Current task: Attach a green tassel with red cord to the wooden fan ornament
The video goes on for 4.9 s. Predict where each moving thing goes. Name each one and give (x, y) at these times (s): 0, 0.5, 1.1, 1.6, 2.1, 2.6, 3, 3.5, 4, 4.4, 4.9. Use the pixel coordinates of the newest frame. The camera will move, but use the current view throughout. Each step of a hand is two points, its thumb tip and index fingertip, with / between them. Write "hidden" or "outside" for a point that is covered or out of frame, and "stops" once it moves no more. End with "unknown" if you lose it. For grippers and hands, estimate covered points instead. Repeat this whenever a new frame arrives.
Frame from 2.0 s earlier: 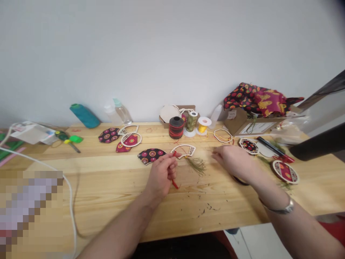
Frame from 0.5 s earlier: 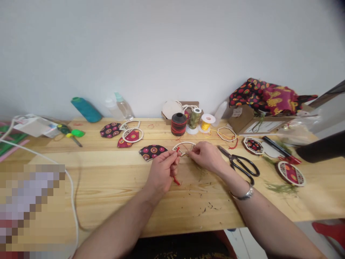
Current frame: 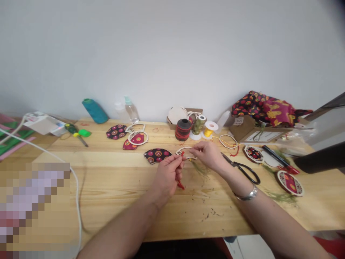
red cord: (180, 183) (179, 183) (182, 182) (186, 183) (198, 155) (212, 175) (197, 187) (190, 183) (188, 185) stops
left hand: (186, 156)/(186, 159) (186, 156)/(185, 160) (191, 157)/(190, 161) (196, 162)/(195, 167) (196, 164)/(197, 168) (176, 151)/(179, 148) (199, 163)/(204, 163) (194, 160)/(196, 163) (196, 163)/(197, 167) (194, 160)/(194, 163) (194, 161)/(194, 163)
right hand: (191, 149)/(193, 156) (202, 90)/(202, 97) (190, 151)/(189, 158) (192, 156)/(191, 160) (206, 140)/(207, 146) (222, 171)/(218, 170) (196, 161)/(197, 162) (198, 147)/(193, 151) (193, 157)/(194, 160) (202, 146)/(200, 148) (199, 145)/(198, 149)

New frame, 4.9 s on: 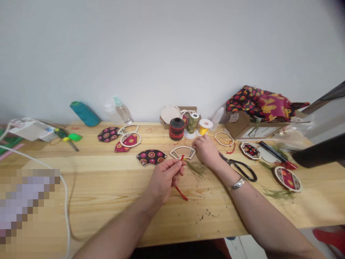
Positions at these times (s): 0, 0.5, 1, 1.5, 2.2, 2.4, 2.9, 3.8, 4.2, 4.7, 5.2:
red cord: (178, 189) (174, 189) (174, 191) (172, 178) (178, 182) (178, 183) (177, 183) (178, 182) (179, 183) (181, 183) (180, 166)
thin green thread: hidden (188, 135) (187, 61) (184, 168) (184, 178) (183, 179) hidden hidden hidden hidden hidden
left hand: (185, 162)/(186, 164) (185, 162)/(186, 165) (183, 162)/(185, 166) (175, 155)/(178, 157) (185, 161)/(185, 165) (183, 160)/(183, 164) (181, 159)/(183, 166) (181, 160)/(183, 164) (186, 162)/(185, 172) (187, 164)/(190, 166) (182, 161)/(184, 157)
right hand: (193, 145)/(192, 149) (196, 106)/(197, 112) outside/(206, 1) (196, 180)/(196, 190) (190, 150)/(189, 157) (184, 152)/(184, 161) (179, 159)/(182, 159) (183, 154)/(179, 156) (182, 159)/(183, 161) (184, 159)/(186, 163) (186, 158)/(175, 156)

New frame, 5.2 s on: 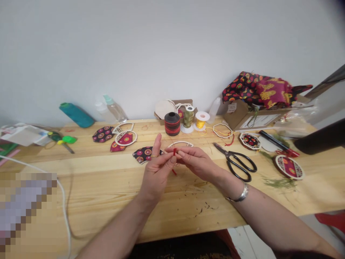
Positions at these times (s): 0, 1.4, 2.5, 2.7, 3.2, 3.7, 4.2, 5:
red cord: (174, 162) (173, 164) (178, 171) (178, 175) (173, 184) (171, 184) (171, 185) (174, 183)
left hand: (176, 157)/(178, 152) (171, 154)/(173, 152) (160, 151)/(168, 145) (176, 153)/(180, 149) (184, 157)/(182, 166) (181, 157)/(182, 160) (182, 157)/(183, 161) (178, 154)/(179, 161)
right hand: (179, 153)/(168, 152) (174, 160)/(165, 159) (182, 153)/(184, 158) (179, 160)/(179, 167) (182, 155)/(181, 161) (198, 142)/(197, 142) (193, 157)/(186, 152) (181, 154)/(179, 159)

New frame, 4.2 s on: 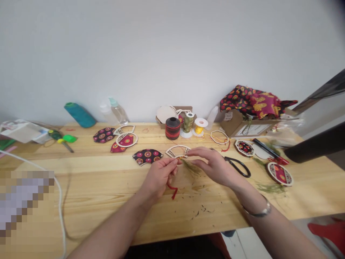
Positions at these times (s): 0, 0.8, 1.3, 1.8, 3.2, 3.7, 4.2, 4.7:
black scissors: (235, 164) (235, 164) (235, 164) (235, 164) (219, 152) (221, 150) stops
left hand: (182, 159)/(182, 163) (179, 156)/(179, 163) (183, 162)/(180, 166) (178, 157)/(176, 161) (177, 157)/(175, 159) (178, 157)/(177, 163) (179, 161)/(180, 163) (181, 163)/(183, 166)
right hand: (193, 160)/(186, 156) (181, 157)/(179, 161) (182, 157)/(181, 162) (183, 144)/(176, 144) (228, 159)/(227, 157) (179, 156)/(171, 156) (183, 158)/(179, 161) (182, 157)/(180, 159)

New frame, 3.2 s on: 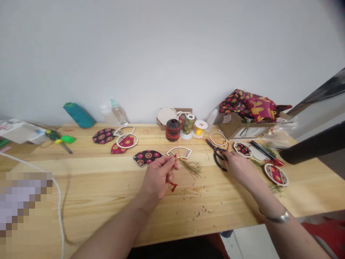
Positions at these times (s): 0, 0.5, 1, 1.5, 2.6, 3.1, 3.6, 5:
left hand: (179, 159)/(177, 161) (180, 159)/(179, 164) (180, 162)/(181, 165) (183, 165)/(184, 168) (184, 162)/(183, 167) (183, 161)/(182, 166) (184, 163)/(184, 167) (181, 162)/(184, 167)
right hand: (228, 161)/(226, 158) (180, 158)/(172, 157) (184, 159)/(181, 163) (183, 158)/(181, 161) (181, 160)/(182, 159) (183, 161)/(180, 159) (181, 159)/(180, 157) (181, 160)/(184, 163)

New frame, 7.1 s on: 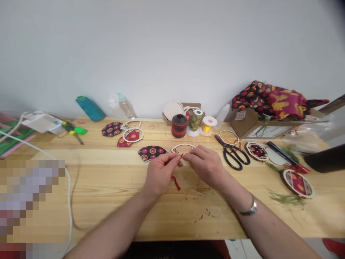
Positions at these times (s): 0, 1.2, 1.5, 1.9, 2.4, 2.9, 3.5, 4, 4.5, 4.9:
red cord: (175, 179) (175, 179) (174, 180) (177, 183) (177, 183) (177, 183) (177, 183) (176, 184) (175, 186) (172, 182)
left hand: (180, 157)/(183, 158) (181, 155)/(181, 158) (181, 156)/(181, 159) (188, 163)/(189, 165) (184, 159)/(183, 160) (183, 159)/(182, 160) (185, 161)/(185, 161) (185, 160)/(187, 157) (184, 162)/(187, 158) (179, 156)/(182, 156)
right hand: (189, 157)/(183, 158) (187, 162)/(183, 164) (186, 164)/(183, 165) (187, 158)/(184, 161) (186, 160)/(184, 152) (184, 159)/(184, 156) (184, 157)/(184, 158) (185, 155)/(186, 160) (184, 157)/(186, 160) (181, 159)/(179, 161)

